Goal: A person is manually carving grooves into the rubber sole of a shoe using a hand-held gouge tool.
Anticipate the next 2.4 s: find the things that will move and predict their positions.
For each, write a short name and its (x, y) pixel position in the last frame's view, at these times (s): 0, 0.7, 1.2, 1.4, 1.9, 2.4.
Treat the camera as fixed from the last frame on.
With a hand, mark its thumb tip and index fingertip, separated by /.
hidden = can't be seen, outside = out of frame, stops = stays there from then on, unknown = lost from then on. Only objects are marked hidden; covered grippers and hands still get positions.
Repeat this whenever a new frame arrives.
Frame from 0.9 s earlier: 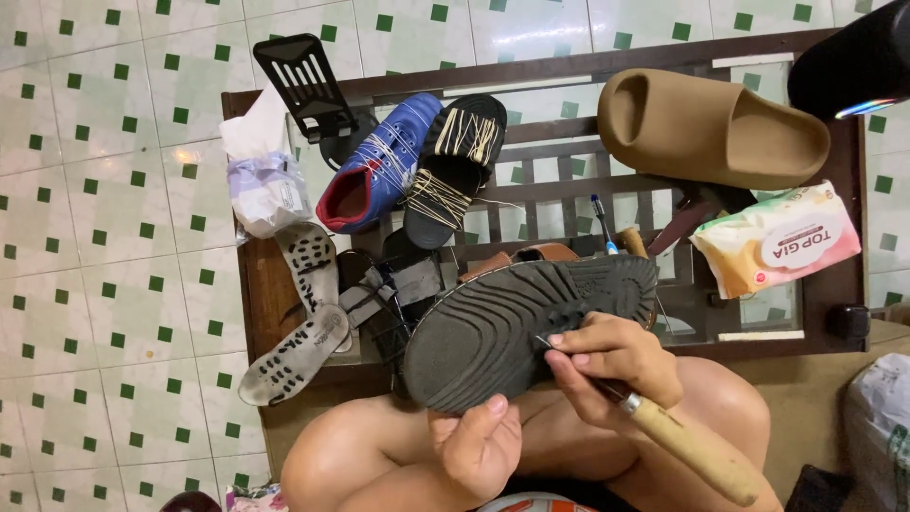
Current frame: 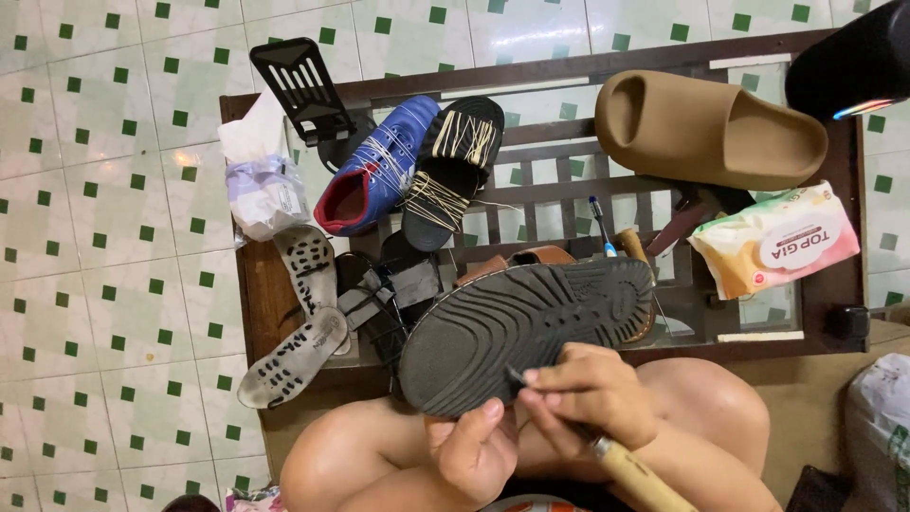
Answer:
shoe with dark grooved rubber sole: (520, 327) (526, 335) (512, 356) (512, 370) (512, 393) (515, 394)
wooden-handled gouge tool: (616, 458) (674, 423) (671, 408) (676, 390) (694, 407) (712, 385)
left hand: (494, 416)/(463, 357) (480, 408)/(452, 353) (461, 378)/(459, 320) (458, 377)/(461, 312) (459, 375)/(464, 302) (459, 374)/(464, 300)
right hand: (526, 395)/(552, 406) (572, 367)/(599, 360) (551, 381)/(576, 384) (561, 362)/(590, 360) (568, 382)/(602, 383) (587, 356)/(616, 352)

